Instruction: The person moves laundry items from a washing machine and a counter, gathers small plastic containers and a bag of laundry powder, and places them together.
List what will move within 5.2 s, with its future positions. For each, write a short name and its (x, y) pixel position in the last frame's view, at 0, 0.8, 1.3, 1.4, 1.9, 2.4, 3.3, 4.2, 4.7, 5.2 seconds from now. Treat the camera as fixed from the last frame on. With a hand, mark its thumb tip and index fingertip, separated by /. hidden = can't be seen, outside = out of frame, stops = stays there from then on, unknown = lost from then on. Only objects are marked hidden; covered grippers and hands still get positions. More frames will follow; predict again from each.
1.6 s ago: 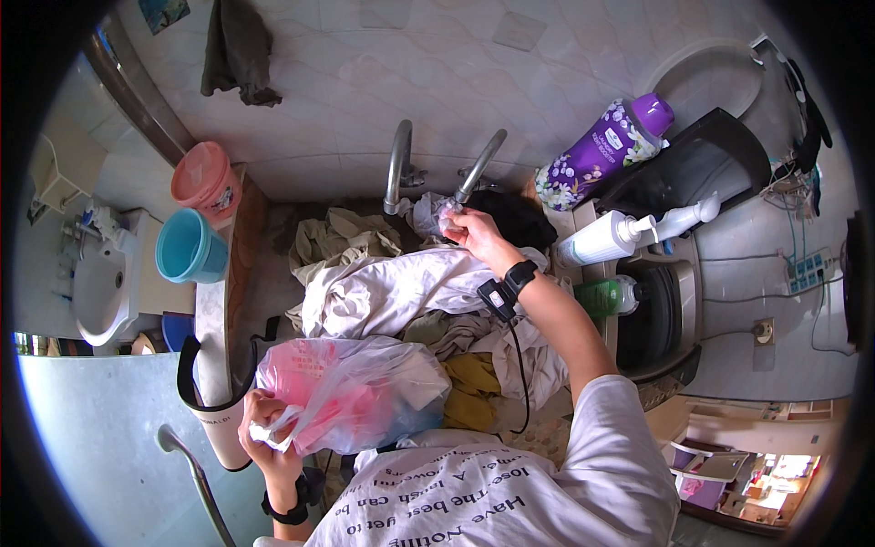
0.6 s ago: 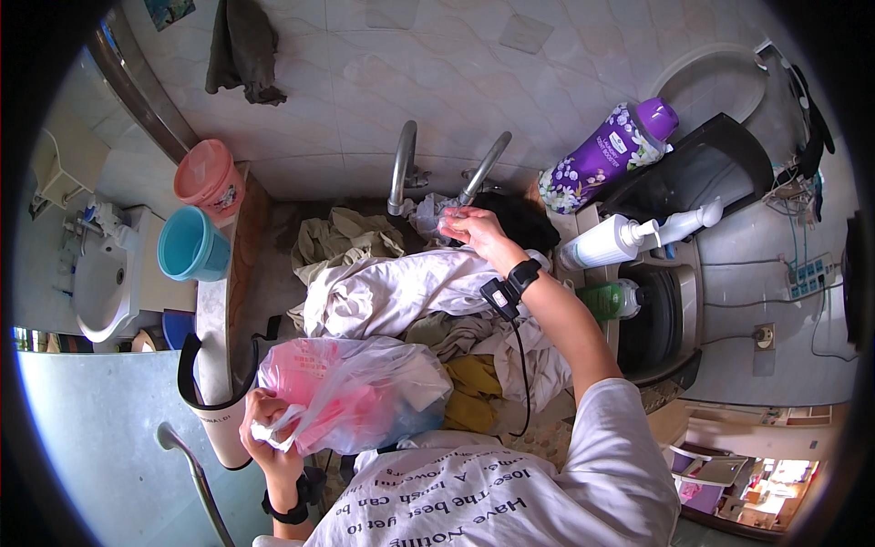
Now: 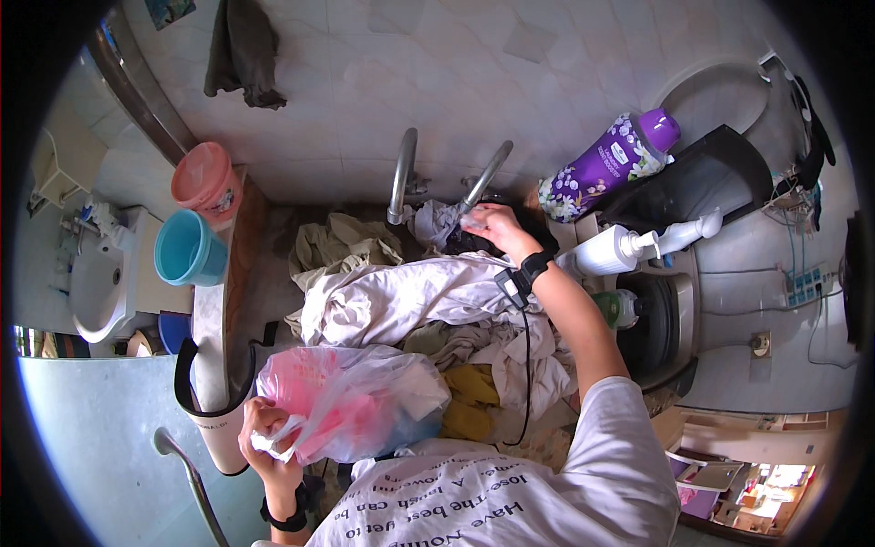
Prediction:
translucent plastic bag: (355, 401) (357, 395) (352, 402) (350, 407) (333, 413) (331, 383) hidden (343, 361) stops
pink detergent pouch: (325, 402) (326, 395) (325, 401) (321, 403) (308, 408) (312, 396) hidden (314, 370) stops
small clear plastic cup: (472, 220) (496, 202) (476, 222) (465, 226) (364, 227) (353, 224) (340, 219) stops
left hand: (291, 429)/(282, 421) (303, 427)/(286, 422) (306, 430)/(290, 423) (305, 431)/(292, 424) (298, 438)/(294, 437) (304, 442)/(308, 445) unknown
right hand: (472, 213)/(472, 206) (492, 191)/(488, 187) (471, 220)/(468, 214) (460, 228)/(458, 221) (369, 233)/(359, 223) (334, 203)/(330, 200) (347, 223)/(342, 224) (356, 228)/(354, 227) stops

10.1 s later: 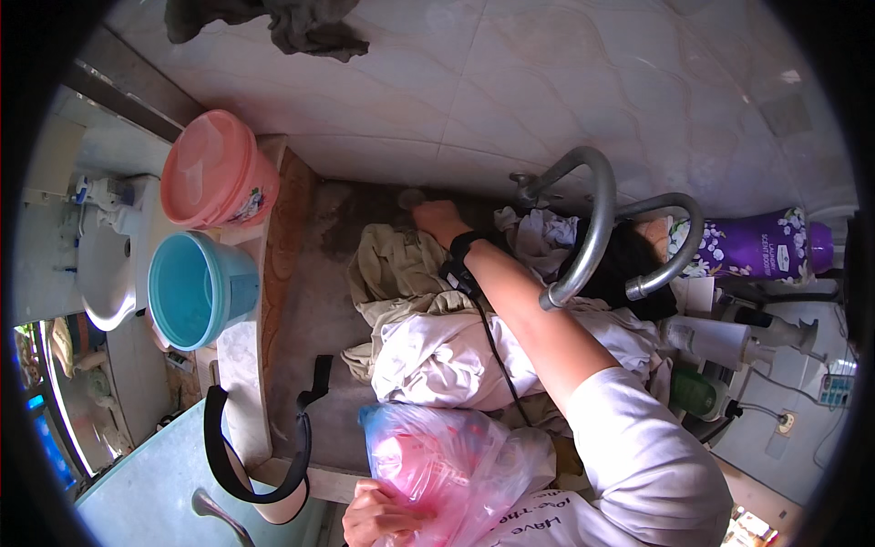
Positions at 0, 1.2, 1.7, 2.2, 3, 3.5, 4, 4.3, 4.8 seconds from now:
translucent plastic bag: (455, 469) (472, 520) outside (439, 520) (446, 512) (488, 517) (387, 458) stops
pink detergent pouch: (420, 472) (448, 514) (408, 540) (419, 515) (428, 506) (503, 507) (389, 445) (396, 452) (387, 452)
small blue plastic bucket: (201, 290) (201, 290) (201, 290) (201, 290) outside outside outside outside outside
left hand: (420, 527)/(424, 527) (398, 518)/(417, 512) outside (194, 265)/(177, 280) outside outside outside outside outside
right hand: (418, 221)/(418, 221) (454, 323)/(453, 314) (484, 515)/(458, 519) (510, 511)/(494, 520) (513, 510)/(499, 512) (540, 489)/(530, 472) (652, 437)/(676, 396) (593, 484)/(599, 462) (544, 506)/(537, 493)

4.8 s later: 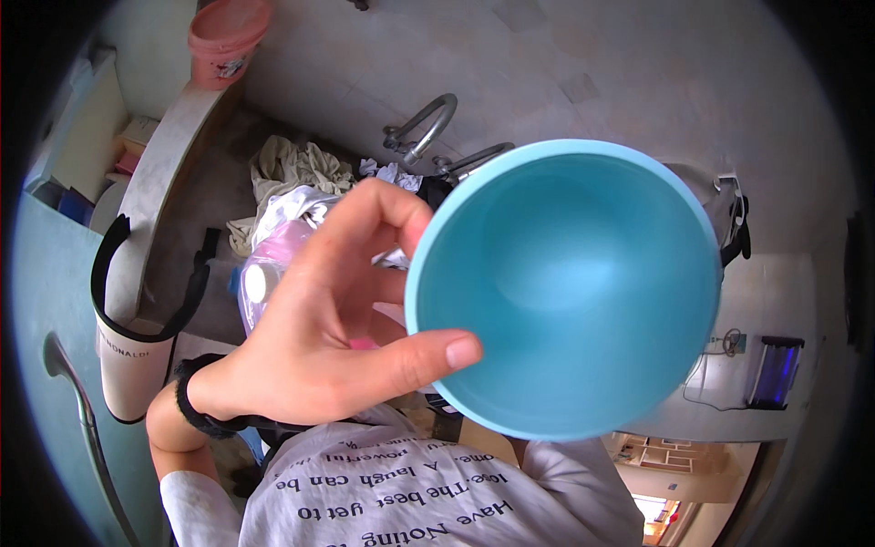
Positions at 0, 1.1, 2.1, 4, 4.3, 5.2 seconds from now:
translucent plastic bag: (273, 273) (316, 313) (381, 364) (373, 318) stops
pink detergent pouch: (276, 257) (283, 273) (343, 321) (351, 309) stops
small blue plastic bucket: (563, 289) (316, 43) (395, 198) (499, 291) (483, 324) (467, 336)
left hand: (489, 355)/(448, 239) (262, 142)/(250, 112) (368, 188)/(369, 137) (474, 350)/(477, 314) (471, 372)/(479, 340) (435, 385)/(450, 339)
right hand: (417, 332)/(409, 298) (353, 333)/(345, 311) (426, 390)/(437, 350) (464, 300)/(469, 269) (446, 322)/(443, 290) (416, 343)/(422, 310)

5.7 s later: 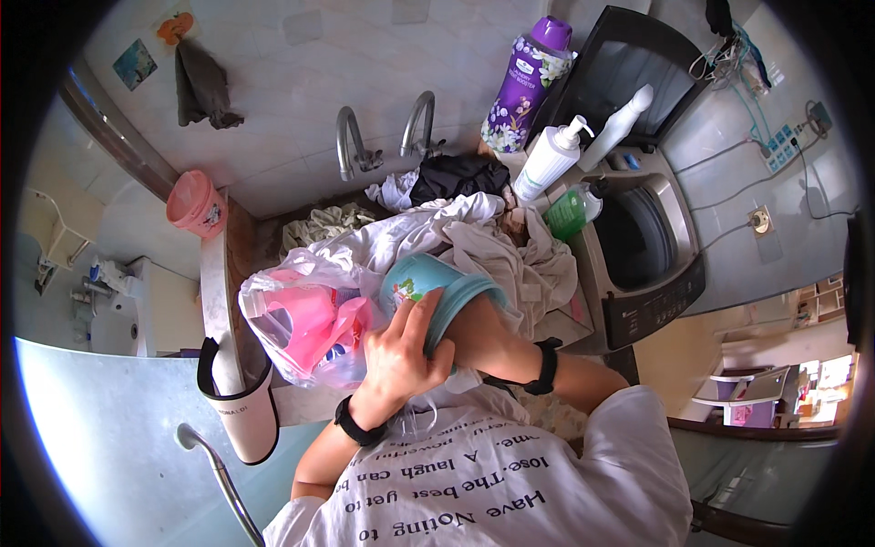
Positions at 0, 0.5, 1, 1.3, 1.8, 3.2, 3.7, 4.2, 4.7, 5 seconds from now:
small blue plastic bucket: (440, 297) (448, 299) (447, 295) (433, 290) (446, 296) (450, 271) (457, 269) (426, 286) (508, 318) (524, 312)
pale beige garment: (513, 265) (513, 265) (513, 265) (513, 265) (513, 265) (513, 265) (513, 265) (553, 267) (450, 234) (450, 234)
left hand: (438, 340)/(434, 286) (447, 350)/(451, 305) (436, 321)/(432, 287) (423, 307)/(420, 278) (435, 323)/(436, 287) (451, 299)/(442, 265) (459, 313)/(445, 275) (341, 283)/(349, 263) (414, 321)/(425, 277) (432, 299)/(458, 279)
right hand: (432, 329)/(424, 310) (428, 335)/(420, 310) (426, 333)/(412, 316) (420, 322)/(402, 306) (438, 342)/(418, 330) (449, 300)/(439, 283) (458, 313)/(446, 305) (581, 210)/(572, 170) (551, 380)/(562, 217) (564, 390)/(576, 222)

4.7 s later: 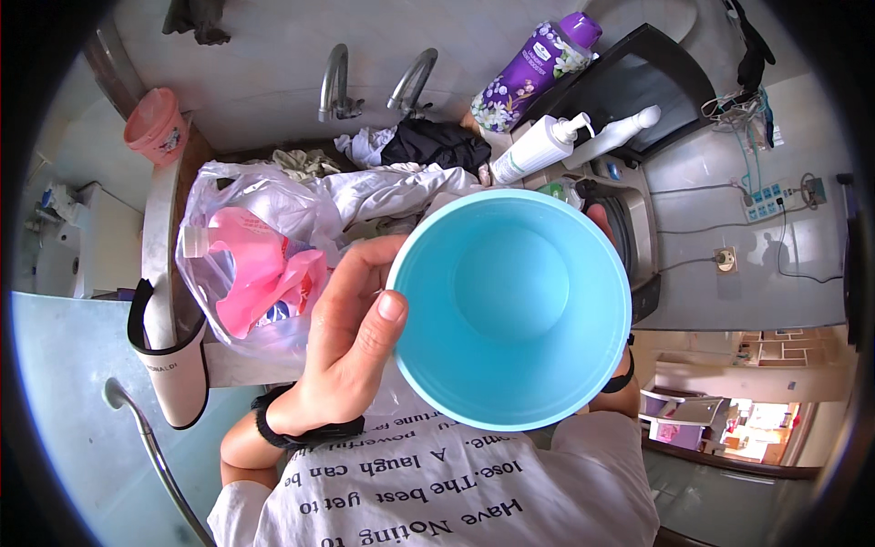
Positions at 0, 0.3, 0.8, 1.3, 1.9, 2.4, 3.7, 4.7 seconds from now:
small blue plastic bucket: (509, 309) (518, 305) (429, 246) (400, 223) (395, 233) (418, 260) (493, 293) (531, 320)
pale beige garment: (458, 198) (458, 198) (498, 246) (512, 264) (476, 220) (496, 242) (461, 243) (461, 243)
left hand: (398, 297)/(412, 244) (416, 271)/(443, 253) (350, 260)/(334, 202) (343, 259)/(304, 199) (444, 296)/(425, 235) (462, 314)/(456, 264) (411, 293)/(404, 226) (223, 326)/(211, 287)
right hand: (524, 379)/(576, 210) (540, 392)/(583, 218) (549, 252)/(569, 181) (547, 230)/(555, 242) (419, 303)/(408, 268) (425, 311)/(419, 275) (493, 367)/(542, 258) (516, 358)/(567, 318)

